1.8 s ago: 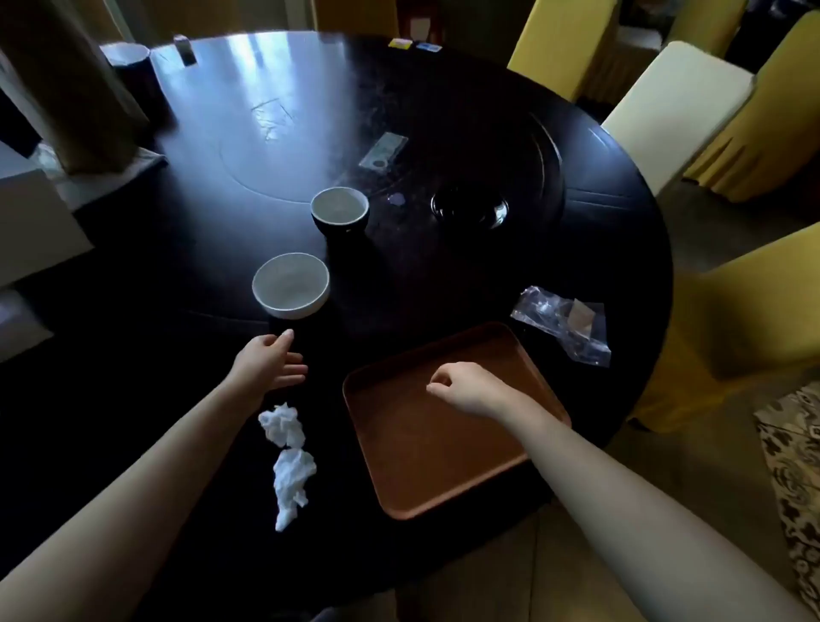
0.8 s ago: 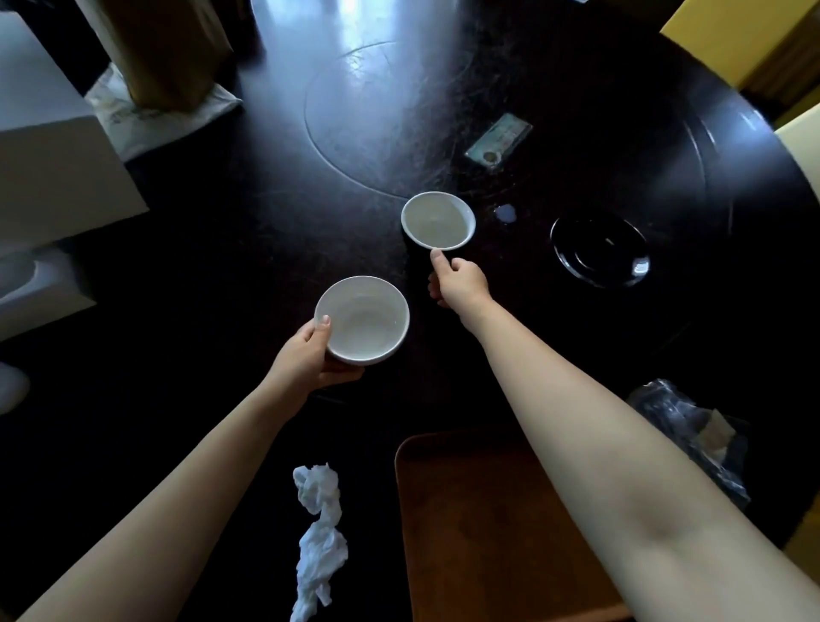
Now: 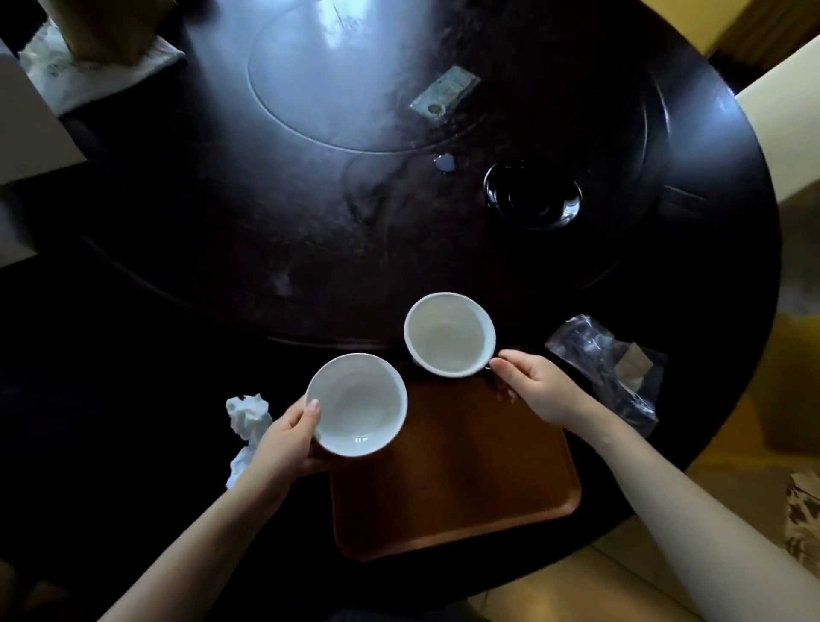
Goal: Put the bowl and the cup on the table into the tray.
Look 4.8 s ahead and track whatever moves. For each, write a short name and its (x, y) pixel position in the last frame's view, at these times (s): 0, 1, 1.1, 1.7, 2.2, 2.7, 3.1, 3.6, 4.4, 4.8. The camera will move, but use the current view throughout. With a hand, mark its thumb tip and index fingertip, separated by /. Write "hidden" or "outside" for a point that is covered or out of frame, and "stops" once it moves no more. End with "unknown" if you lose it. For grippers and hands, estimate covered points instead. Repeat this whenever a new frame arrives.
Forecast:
white bowl: (356, 404) (376, 415) stops
black cup with white inside: (450, 336) (496, 381) (493, 378) (497, 406) (488, 396) (444, 402) (473, 431) (504, 412) (508, 402) (509, 404)
black saucer: (533, 194) (533, 194) (533, 194) (533, 194) (546, 219) (539, 406) (521, 422) (497, 443) stops
left hand: (315, 400)/(325, 392) (400, 381)/(386, 363) (451, 377)/(453, 364) (472, 413)/(476, 389) (463, 403)/(461, 380) (420, 409)/(431, 389) (447, 435)/(457, 415) (488, 420)/(475, 397) (495, 434)/(478, 398) (279, 468)/(269, 441)
right hand: (490, 360)/(495, 383) (536, 398)/(548, 421) (535, 396)/(553, 418) (564, 233)/(555, 254) (581, 247)/(582, 243) (586, 414)/(594, 424) (548, 431)/(557, 432) (574, 435)/(563, 410) (557, 405)/(552, 386) (562, 459)/(568, 445)

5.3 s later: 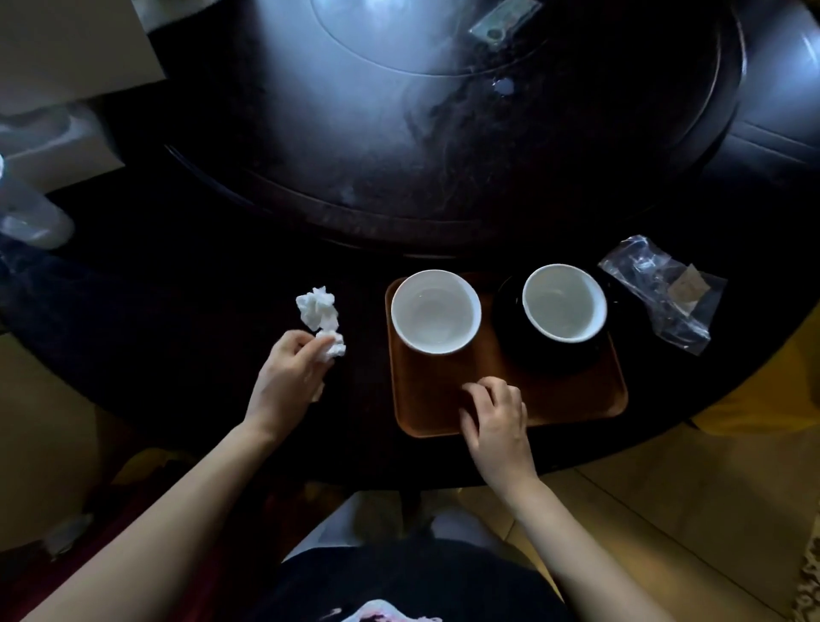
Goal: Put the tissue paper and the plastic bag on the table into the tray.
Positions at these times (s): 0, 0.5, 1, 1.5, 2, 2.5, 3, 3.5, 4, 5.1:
small crumpled white tissue: (316, 308) (323, 286) (338, 282) (395, 331) (341, 339) (357, 330) (464, 385) (454, 385) (447, 384) (447, 384)
long crumpled white tissue: (325, 350) (332, 313) (340, 325) (351, 342) hidden hidden hidden (444, 412) (428, 410) (419, 394)
clear plastic bag: (665, 291) (665, 291) (665, 291) (657, 277) (641, 274) (621, 296) (518, 395) (527, 397) (535, 402) (550, 399)
left hand: (331, 354)/(334, 347) (333, 314)/(332, 291) (343, 300)/(338, 290) (415, 346)/(402, 334) (353, 345)/(337, 317) (369, 337)/(359, 328) (472, 410)/(471, 371) (456, 423)/(444, 381) (438, 432)/(422, 388) (407, 402)/(409, 381)
right hand: (463, 417)/(466, 392) (467, 411)/(465, 392) (543, 385)/(541, 378) (653, 305)/(695, 277) (678, 294)/(669, 281) (647, 326)/(645, 321) (559, 400)/(539, 383) (555, 404)/(554, 394) (566, 404)/(571, 383) (545, 406)/(547, 400)

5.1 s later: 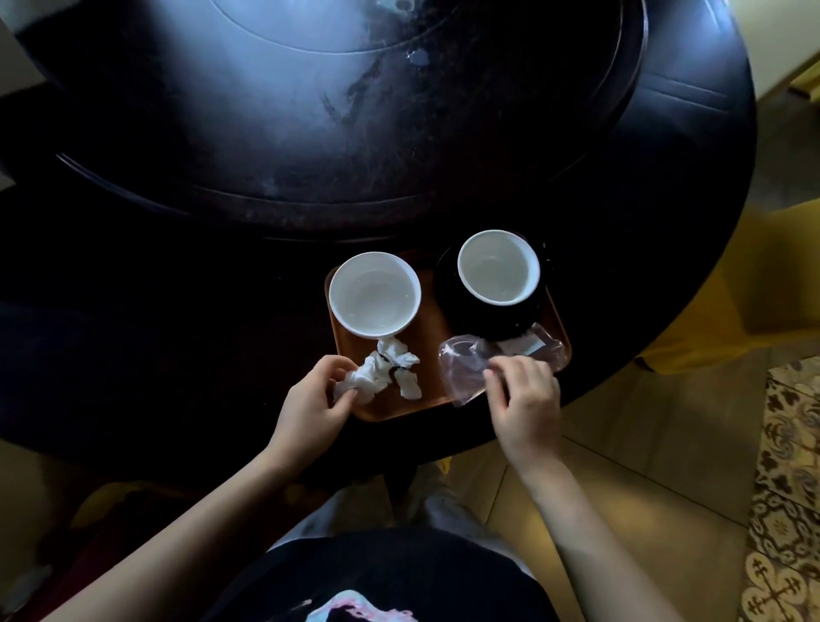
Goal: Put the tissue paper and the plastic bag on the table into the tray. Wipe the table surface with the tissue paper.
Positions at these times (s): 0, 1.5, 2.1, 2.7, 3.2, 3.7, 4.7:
long crumpled white tissue: (366, 377) (407, 156) (407, 79) (438, 48) (428, 41) (414, 45) (401, 82)
clear plastic bag: (493, 360) (496, 323) hidden hidden hidden hidden hidden
left hand: (357, 387)/(357, 366) (379, 159)/(379, 161) (399, 73)/(397, 80) (362, 75)/(350, 60) (369, 71)/(352, 60) stops
right hand: (492, 369)/(495, 363) (425, 137)/(422, 145) (407, 61)/(399, 64) (443, 38)/(447, 42) (440, 41)/(434, 33) (424, 44)/(413, 45) (414, 74)/(401, 77)

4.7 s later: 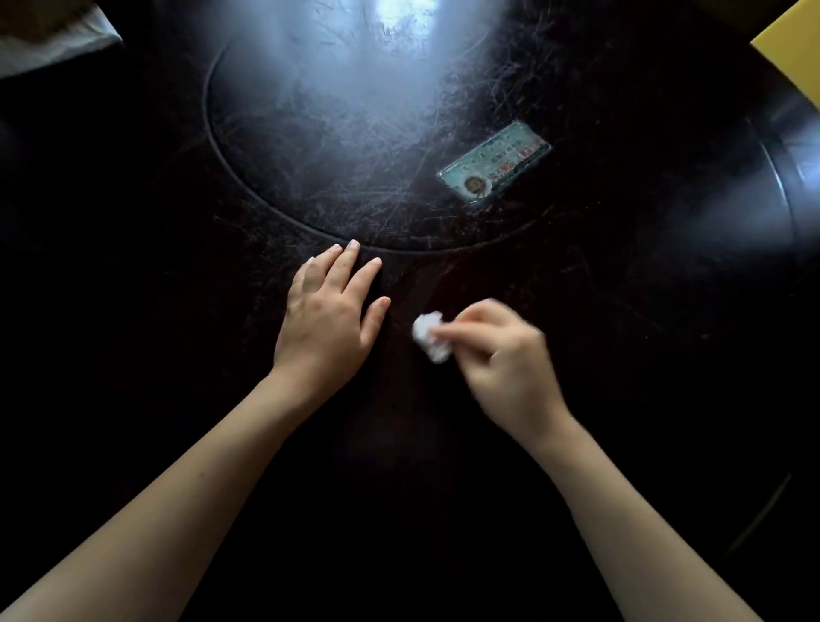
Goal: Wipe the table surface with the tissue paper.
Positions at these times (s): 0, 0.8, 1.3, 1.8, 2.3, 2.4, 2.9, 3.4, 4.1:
long crumpled white tissue: (430, 336) (538, 245) (477, 256) (375, 426) (426, 399) (381, 515) (560, 294) (522, 458) (461, 463)
left hand: (386, 298)/(369, 260) (363, 304)/(357, 243) (318, 334)/(291, 275) (315, 332)/(290, 274) stops
right hand: (457, 332)/(434, 326) (556, 251)/(544, 239) (496, 269)/(481, 268) (384, 415)/(383, 429) (438, 384)/(431, 411) (382, 501)/(385, 521) (577, 307)/(556, 300) (547, 466)/(517, 453) (459, 484)/(459, 470)

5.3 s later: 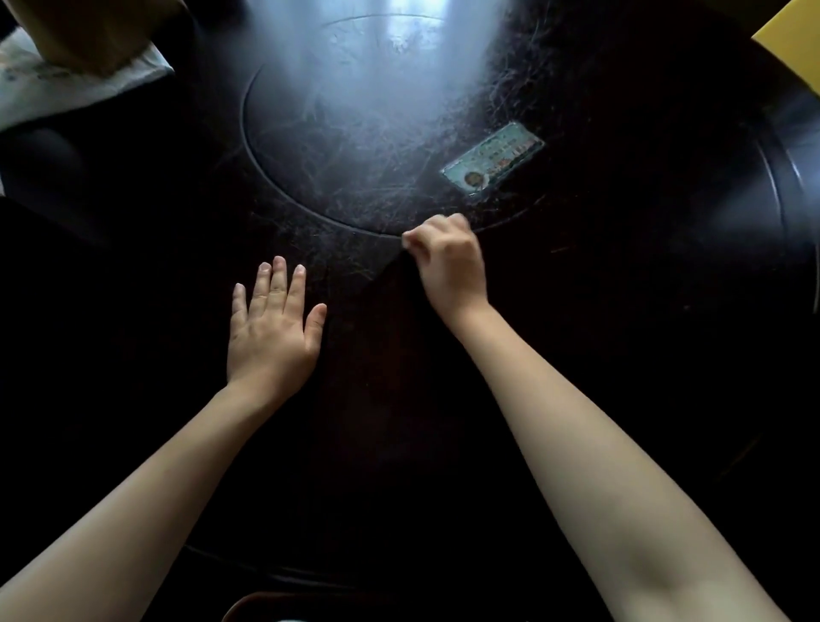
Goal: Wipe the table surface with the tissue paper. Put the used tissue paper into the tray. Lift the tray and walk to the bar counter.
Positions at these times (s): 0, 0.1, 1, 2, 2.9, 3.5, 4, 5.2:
brown tray: (301, 608) (301, 608) (301, 608) (301, 608) (301, 608) outside outside outside
long crumpled white tissue: (407, 242) (405, 244) (435, 431) outside outside outside outside outside
left hand: (318, 305)/(293, 262) (319, 305)/(292, 263) (321, 305)/(293, 262) outside outside outside outside outside
right hand: (413, 245)/(413, 247) (413, 251)/(410, 255) (441, 462)/(429, 462) outside outside outside outside outside

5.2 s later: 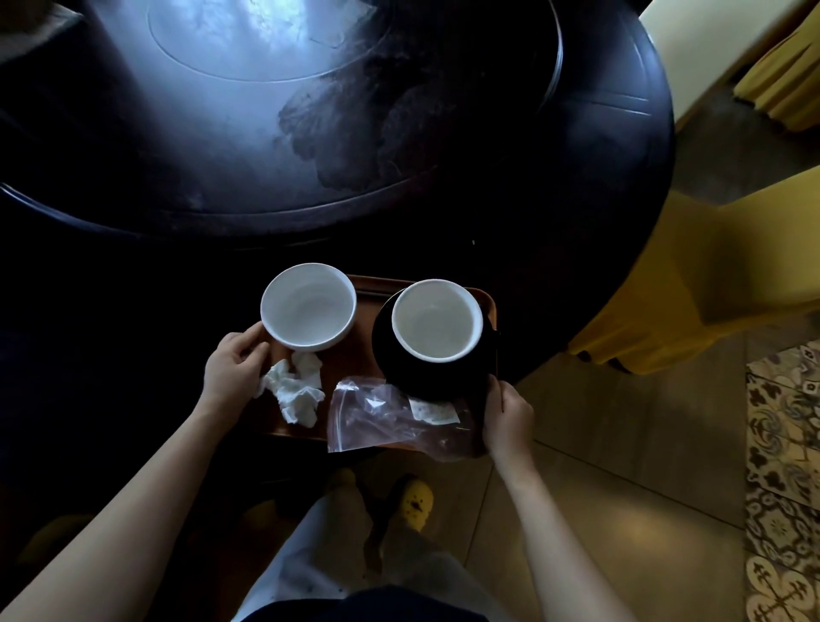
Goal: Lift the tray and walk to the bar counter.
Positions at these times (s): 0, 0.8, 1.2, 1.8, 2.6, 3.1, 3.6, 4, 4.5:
white bowl: (309, 307) (314, 228) (375, 180) (794, 324) hidden hidden hidden hidden hidden
black cup with white inside: (437, 323) (481, 250) (556, 250) outside hidden hidden hidden hidden hidden
black saucer: (432, 363) (465, 298) (520, 298) outside hidden hidden hidden hidden hidden
brown tray: (377, 363) (391, 303) (439, 287) (737, 466) outside hidden hidden hidden hidden
small crumpled white tissue: (293, 377) (288, 315) (320, 261) (673, 389) outside hidden hidden hidden hidden
long crumpled white tissue: (301, 401) (306, 345) (336, 303) (607, 406) outside outside hidden hidden hidden
clear plastic bag: (398, 417) (430, 366) (457, 360) (759, 596) outside hidden hidden hidden hidden
left hand: (264, 344)/(267, 319) (260, 251)/(284, 249) (319, 196)/(344, 192) (653, 278)/(683, 310) outside unknown
right hand: (493, 377)/(478, 394) (543, 311)/(519, 318) (506, 254)/(489, 301) outside unknown

